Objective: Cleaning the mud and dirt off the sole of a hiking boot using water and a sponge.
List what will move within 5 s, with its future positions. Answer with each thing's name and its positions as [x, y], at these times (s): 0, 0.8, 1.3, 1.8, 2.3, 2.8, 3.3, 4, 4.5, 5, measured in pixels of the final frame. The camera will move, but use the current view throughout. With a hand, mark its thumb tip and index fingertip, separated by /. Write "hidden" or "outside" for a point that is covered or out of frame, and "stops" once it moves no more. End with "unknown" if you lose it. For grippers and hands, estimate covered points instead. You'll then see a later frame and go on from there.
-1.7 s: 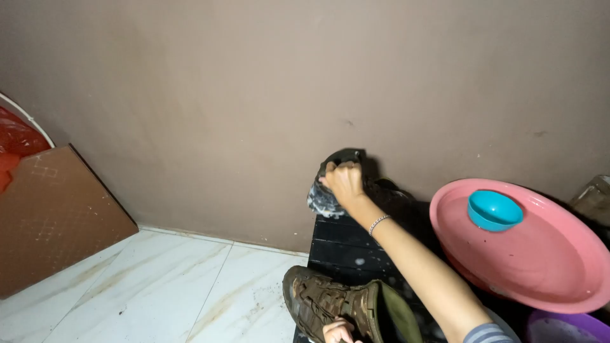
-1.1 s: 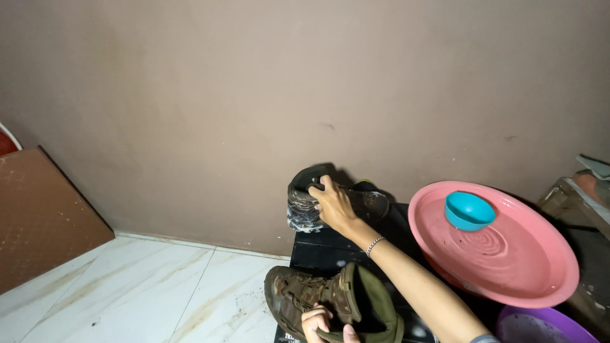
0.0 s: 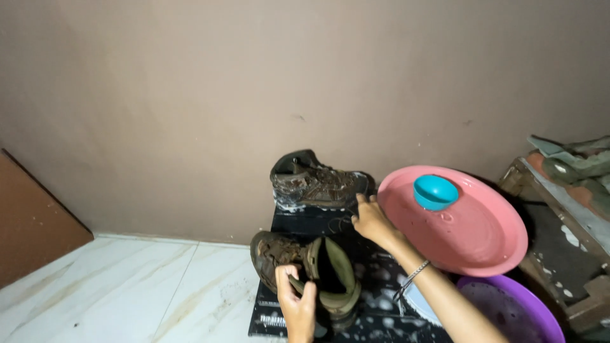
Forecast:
muddy brown hiking boot: [307, 276] [329, 281] [330, 275] [330, 275] [330, 275] [325, 270] [327, 274] [353, 283] [356, 282] [352, 278]
black insoles with yellow-green edging: hidden [363, 216] [363, 208] [375, 226] [370, 220] [367, 221] [368, 228] stops
left hand: [307, 284]/[297, 283] [324, 228]/[321, 213] [343, 214]/[333, 192] [342, 223]/[330, 201] [326, 228]/[325, 221] [356, 295]/[320, 269] [311, 274]/[308, 259] [314, 243]/[309, 248] [355, 293]/[318, 250] [351, 295]/[321, 253]
right hand: [353, 217]/[360, 193] [366, 228]/[370, 219] [366, 221]/[364, 227] [392, 260]/[395, 251] [386, 287]/[383, 249] [369, 277]/[379, 249] [376, 270]/[377, 264] [386, 272]/[385, 254] [436, 253]/[428, 245] [439, 206]/[449, 207]

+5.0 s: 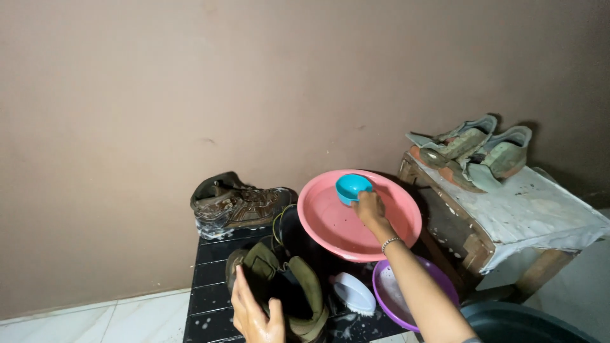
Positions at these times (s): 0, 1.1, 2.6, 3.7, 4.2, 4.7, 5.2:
muddy brown hiking boot: [281, 288] [289, 294] [257, 294] [247, 286] [247, 278] stops
small turquoise bowl: [354, 189] [298, 221] [337, 224] [311, 270] stops
thin metal pick: hidden hidden [330, 307] [330, 307] [330, 307] [334, 298] [316, 299]
left hand: [274, 303]/[238, 268] [251, 269]/[243, 251] [260, 257]/[238, 260] outside/[202, 327] outside/[209, 322] outside/[216, 318] outside/[211, 318]
right hand: [352, 202]/[360, 201] [317, 248]/[316, 234] [350, 240]/[351, 225] [321, 289]/[330, 278] [326, 292]/[330, 275] [334, 315]/[343, 310] [318, 306]/[338, 303]

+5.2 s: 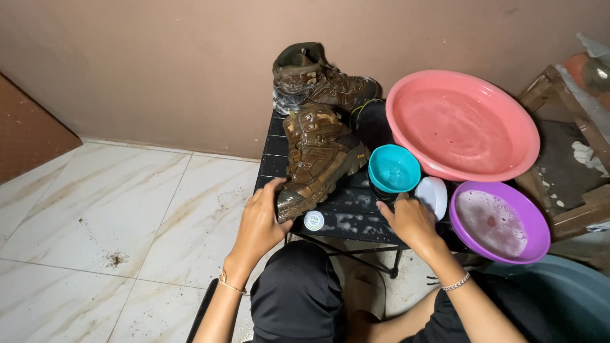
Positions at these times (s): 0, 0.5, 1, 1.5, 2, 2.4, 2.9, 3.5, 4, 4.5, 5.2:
muddy brown hiking boot: [319, 160] [320, 161] [317, 159] [320, 159] [322, 159] [320, 159] [320, 157] [327, 164] [332, 166] stops
thin metal pick: [383, 197] [364, 191] [341, 183] [330, 189] [331, 190] [341, 180] [320, 205] [342, 204] [354, 212] [350, 221] [358, 209]
left hand: [290, 226]/[284, 181] [292, 228]/[293, 193] [290, 220]/[284, 188] [291, 224]/[288, 193] [292, 226]/[290, 194] [294, 222]/[288, 193] [294, 220]/[288, 191] [307, 229]/[312, 192] [330, 232]/[324, 194] [332, 235]/[327, 196] [327, 236]/[327, 198]
right hand: [383, 204]/[401, 208] [402, 224]/[409, 228] [352, 186]/[356, 193] [343, 196]/[343, 201] [344, 195]/[342, 200] [350, 189]/[352, 192] [330, 212]/[330, 216] [362, 209]/[355, 213] [378, 218]/[367, 219] [367, 226]/[362, 227] [380, 219]/[372, 221]

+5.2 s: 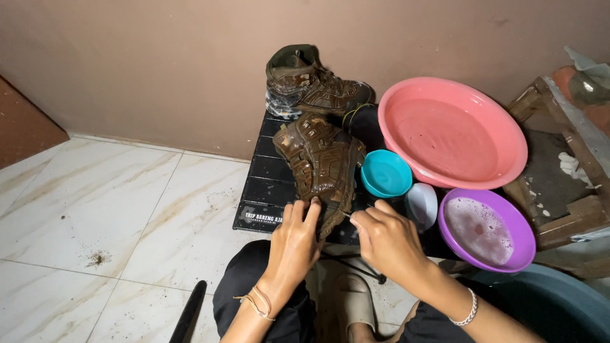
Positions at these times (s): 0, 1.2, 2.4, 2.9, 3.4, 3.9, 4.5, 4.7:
muddy brown hiking boot: [323, 170] [316, 171] [311, 171] [307, 172] [307, 172] [305, 174] [298, 175] [297, 175]
thin metal pick: [347, 214] [344, 202] [327, 207] [310, 202] [314, 201] [321, 196] [298, 197] [312, 204]
left hand: [315, 240]/[316, 202] [324, 233]/[305, 199] [318, 218]/[295, 183] [310, 212]/[288, 178] [309, 212]/[287, 177] [302, 206]/[279, 175] [288, 199]/[268, 172] [287, 197]/[267, 172]
right hand: [368, 225]/[360, 227] [355, 206]/[354, 212] [340, 211]/[338, 214] [325, 206]/[320, 208] [329, 207]/[325, 208] [336, 203]/[331, 203] [314, 202]/[310, 203] [324, 211]/[321, 212]

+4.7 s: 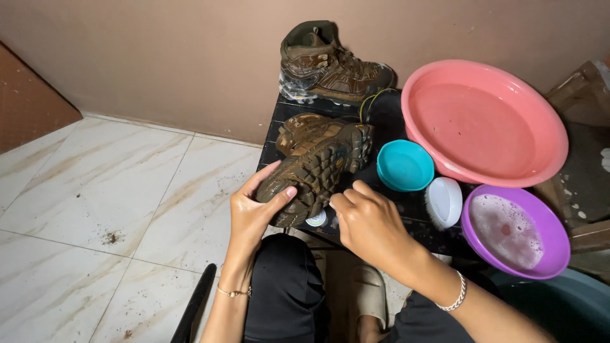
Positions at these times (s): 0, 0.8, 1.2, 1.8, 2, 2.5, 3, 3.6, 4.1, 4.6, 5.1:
muddy brown hiking boot: [315, 167] [308, 165] [313, 179] stops
thin metal pick: [329, 198] [348, 190] [342, 187] [330, 192] [324, 198] [333, 195] [324, 197] [335, 196] stops
left hand: [303, 191]/[282, 163] [269, 180]/[258, 160] [255, 181]/[259, 166] [257, 179]/[260, 174] stops
right hand: [341, 206]/[338, 207] [362, 198]/[367, 205] [347, 192]/[347, 188] [338, 200]/[336, 201] [335, 203]/[329, 205] [344, 201]/[336, 201] [339, 202]/[328, 202] [347, 199]/[340, 198] [343, 198]/[341, 203] [341, 202]/[339, 204] [344, 204]/[337, 203]

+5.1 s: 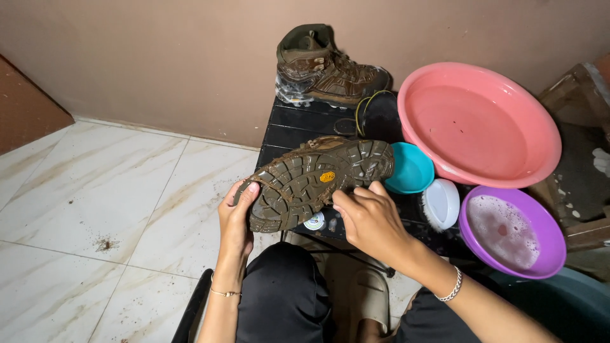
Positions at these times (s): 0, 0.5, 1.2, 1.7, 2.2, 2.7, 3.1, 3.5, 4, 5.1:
muddy brown hiking boot: [314, 180] [314, 180] [313, 181] [315, 181] [315, 182] [319, 183] [316, 184] [312, 190] [311, 192] [308, 197]
thin metal pick: [329, 201] [326, 209] [336, 195] [343, 189] [395, 181] [383, 190] [391, 190] [401, 189] [397, 184] [400, 188]
left hand: [256, 183]/[257, 180] [255, 183]/[258, 181] [253, 184]/[257, 184] [252, 185]/[257, 183] [253, 187]/[257, 180] [248, 179]/[254, 174] [246, 178]/[252, 177] [242, 182]/[247, 181] [242, 187]/[247, 183] [239, 191]/[244, 186]
right hand: [342, 206]/[335, 206] [337, 214]/[336, 217] [344, 201]/[345, 203] [350, 197]/[352, 199] [387, 181]/[390, 182] [387, 208]/[378, 203] [391, 223]/[369, 215] [410, 195]/[414, 194] [405, 187]/[409, 190] [408, 193]/[414, 194]

